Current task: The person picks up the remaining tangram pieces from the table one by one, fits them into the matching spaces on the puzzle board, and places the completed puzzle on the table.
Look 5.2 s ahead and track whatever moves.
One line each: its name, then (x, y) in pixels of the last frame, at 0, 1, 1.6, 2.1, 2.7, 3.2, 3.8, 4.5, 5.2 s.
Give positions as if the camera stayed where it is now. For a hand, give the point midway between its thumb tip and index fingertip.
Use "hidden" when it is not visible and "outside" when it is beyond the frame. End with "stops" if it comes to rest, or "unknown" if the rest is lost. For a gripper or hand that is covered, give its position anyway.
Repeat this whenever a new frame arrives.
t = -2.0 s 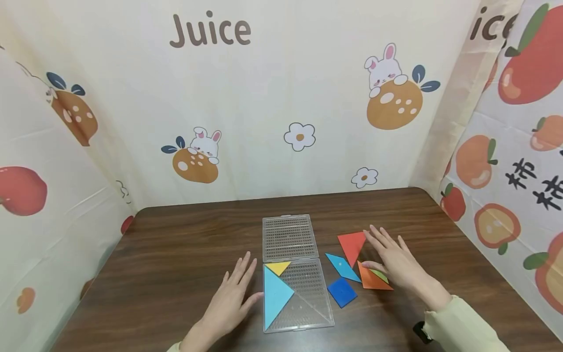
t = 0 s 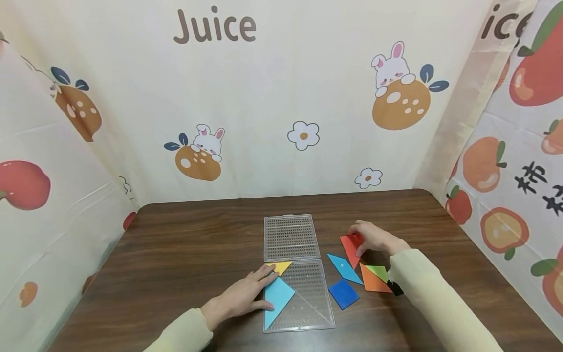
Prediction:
large red triangle tangram piece: (352, 247) (352, 247) (357, 247) (363, 246) (367, 245) (365, 245) (354, 253) (333, 277) (314, 299)
right hand: (353, 247) (353, 246) (357, 244) (366, 241) (373, 240) (373, 241) (363, 249) (341, 271) (319, 290)

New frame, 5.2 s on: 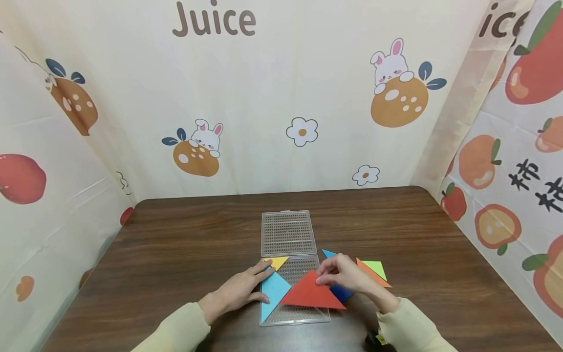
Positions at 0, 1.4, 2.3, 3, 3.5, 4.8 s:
large red triangle tangram piece: (312, 293) (294, 307) (293, 309) (293, 310) (293, 309) (300, 309)
right hand: (317, 285) (299, 297) (296, 301) (297, 302) (298, 301) (334, 260)

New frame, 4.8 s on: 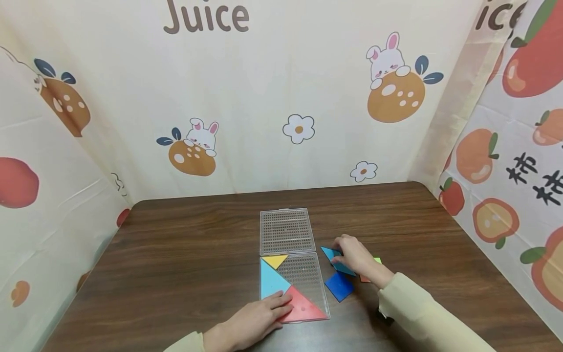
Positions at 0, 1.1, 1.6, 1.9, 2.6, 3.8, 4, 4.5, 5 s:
blue parallelogram tangram piece: (336, 260) (337, 261) (338, 262) (339, 262) (341, 262) (334, 268) (331, 270) (323, 277) (317, 283)
right hand: (333, 258) (332, 259) (333, 258) (334, 257) (338, 254) (335, 257) (333, 259) (324, 266) (319, 272)

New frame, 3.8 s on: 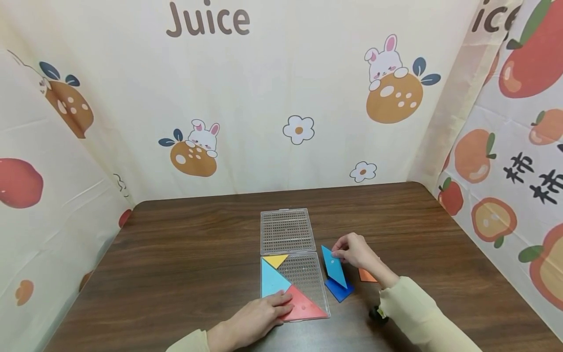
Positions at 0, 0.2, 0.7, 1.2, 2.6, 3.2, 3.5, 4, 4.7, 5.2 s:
blue parallelogram tangram piece: (334, 267) (331, 269) (323, 276) (317, 282) (316, 289) stops
right hand: (335, 256) (333, 258) (324, 265) (319, 271) (317, 279) (319, 282) (317, 282) (313, 290) (315, 291) (324, 287)

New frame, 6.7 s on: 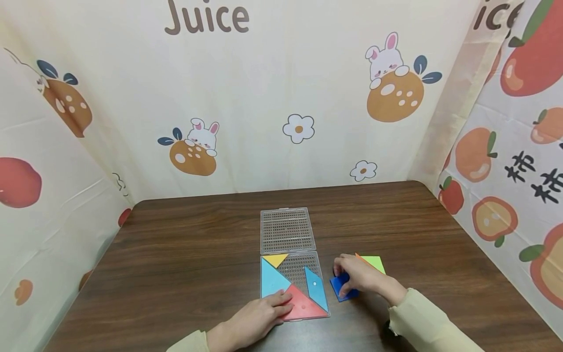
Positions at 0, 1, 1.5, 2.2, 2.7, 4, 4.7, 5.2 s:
dark blue square tangram piece: (342, 286) (338, 284) (337, 282) (323, 271) (313, 266) (296, 265) (290, 267) (290, 267)
left hand: (290, 316) (290, 317) (290, 317) (290, 318) (289, 318) (287, 303) (281, 292) (281, 289)
right hand: (339, 289) (338, 277) (337, 273) (325, 263) (315, 257) (298, 257) (294, 260) (293, 263)

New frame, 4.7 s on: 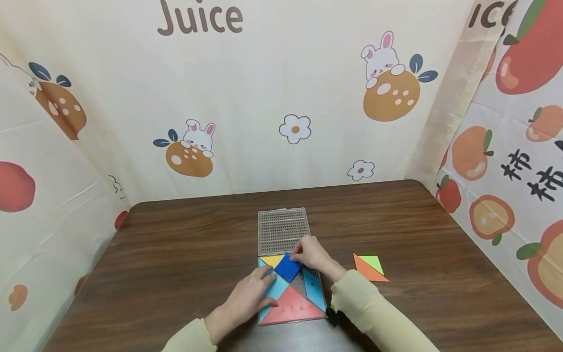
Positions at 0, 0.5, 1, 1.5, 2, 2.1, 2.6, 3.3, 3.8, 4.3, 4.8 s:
small green triangle tangram piece: (373, 262) (373, 262) (373, 262) (373, 262) (373, 262) (373, 262) (373, 262) (368, 258) (367, 257) (364, 253) (360, 250)
right hand: (291, 260) (290, 263) (293, 263) (305, 259) (328, 257) (333, 257) (356, 258) (375, 265) (378, 261) (370, 256) (361, 253)

